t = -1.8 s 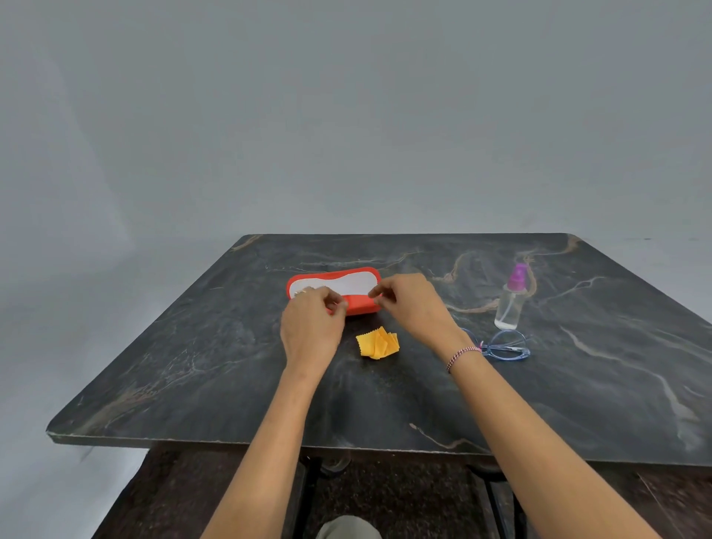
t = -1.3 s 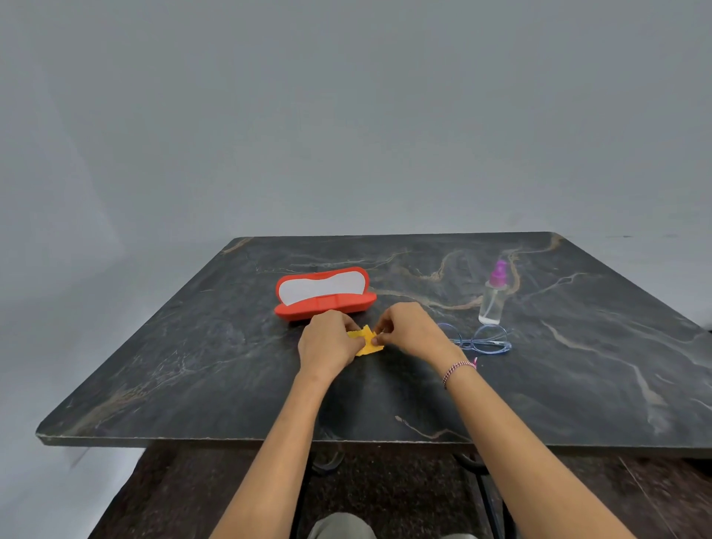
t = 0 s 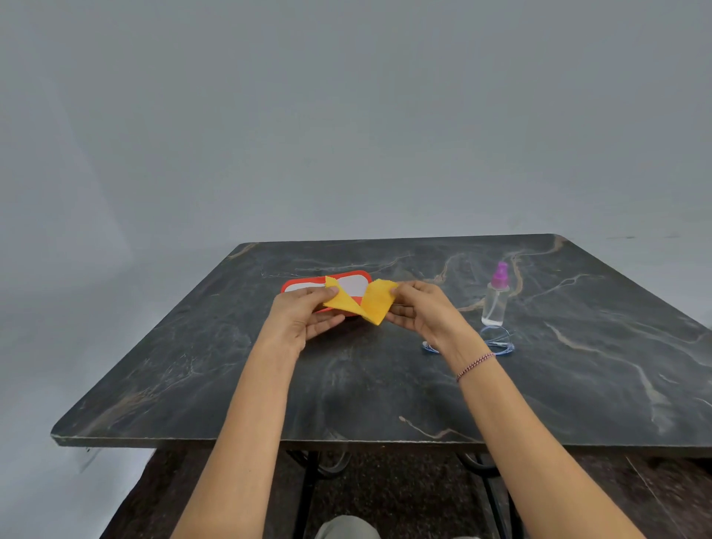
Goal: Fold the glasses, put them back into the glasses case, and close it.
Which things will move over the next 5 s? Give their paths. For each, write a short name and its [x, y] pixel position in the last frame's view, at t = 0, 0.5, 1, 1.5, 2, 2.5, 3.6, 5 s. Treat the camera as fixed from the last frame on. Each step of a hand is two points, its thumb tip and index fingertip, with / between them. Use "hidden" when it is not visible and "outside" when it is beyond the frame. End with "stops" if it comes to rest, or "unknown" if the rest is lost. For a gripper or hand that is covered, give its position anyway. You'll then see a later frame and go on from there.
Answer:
orange-red glasses case: [327, 297] [327, 297] [327, 297] [327, 297] [327, 297] [333, 313] [336, 320] [336, 320]
yellow cleaning cloth: [362, 302] [341, 275] [330, 281] [328, 310] [328, 317] [332, 319] [342, 325] [342, 325]
blue-framed glasses: [469, 346] [469, 346] [469, 346] [469, 346] [469, 346] [469, 346] [469, 346] [440, 318]
left hand: [338, 291]/[334, 292] [307, 267]/[298, 264] [296, 291]/[291, 289] [294, 313]/[292, 315] [293, 324]/[295, 319] [315, 328]/[299, 315] [390, 302]/[387, 298] [421, 318]/[419, 317]
right hand: [390, 290]/[389, 288] [373, 269]/[382, 257] [366, 280]/[369, 261] [376, 305]/[364, 300] [379, 311]/[366, 305] [384, 311]/[376, 305] [411, 306]/[409, 298] [450, 310]/[451, 307]

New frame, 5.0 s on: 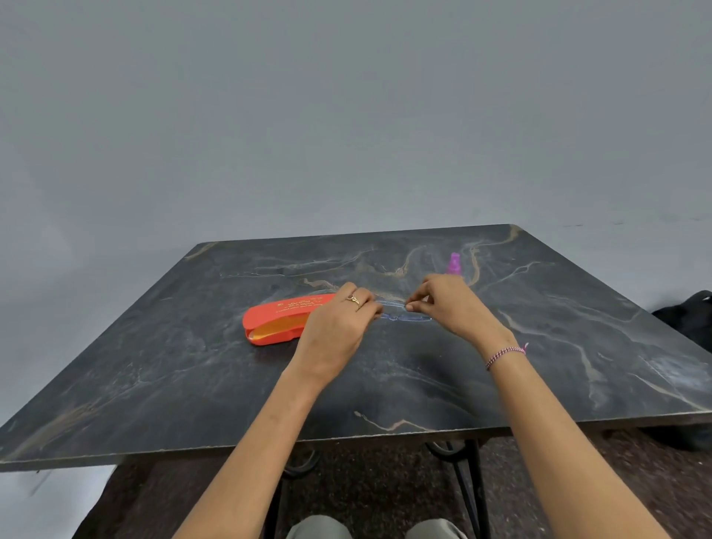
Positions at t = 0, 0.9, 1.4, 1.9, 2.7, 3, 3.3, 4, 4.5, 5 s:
orange-red glasses case: [294, 318] [300, 318] [300, 317] [307, 318] [308, 319] stops
blue-framed glasses: [394, 311] [362, 312] [345, 317] [311, 305] [309, 327] [310, 327] [309, 327] hidden hidden hidden
left hand: [375, 312]/[373, 311] [300, 314]/[287, 290] [277, 317]/[273, 302] [278, 291]/[277, 299] [279, 287]/[277, 296] [280, 289]/[278, 298] [279, 293]/[278, 300] [292, 316]/[290, 294] [298, 323]/[284, 291] [300, 323]/[286, 291]
right hand: [405, 303]/[407, 299] [379, 299]/[379, 295] [361, 305]/[360, 300] [339, 297]/[338, 291] [330, 315]/[328, 313] [326, 313]/[328, 314] [330, 291]/[331, 283] [327, 316]/[325, 299] [328, 323]/[330, 290] [327, 324]/[330, 289]

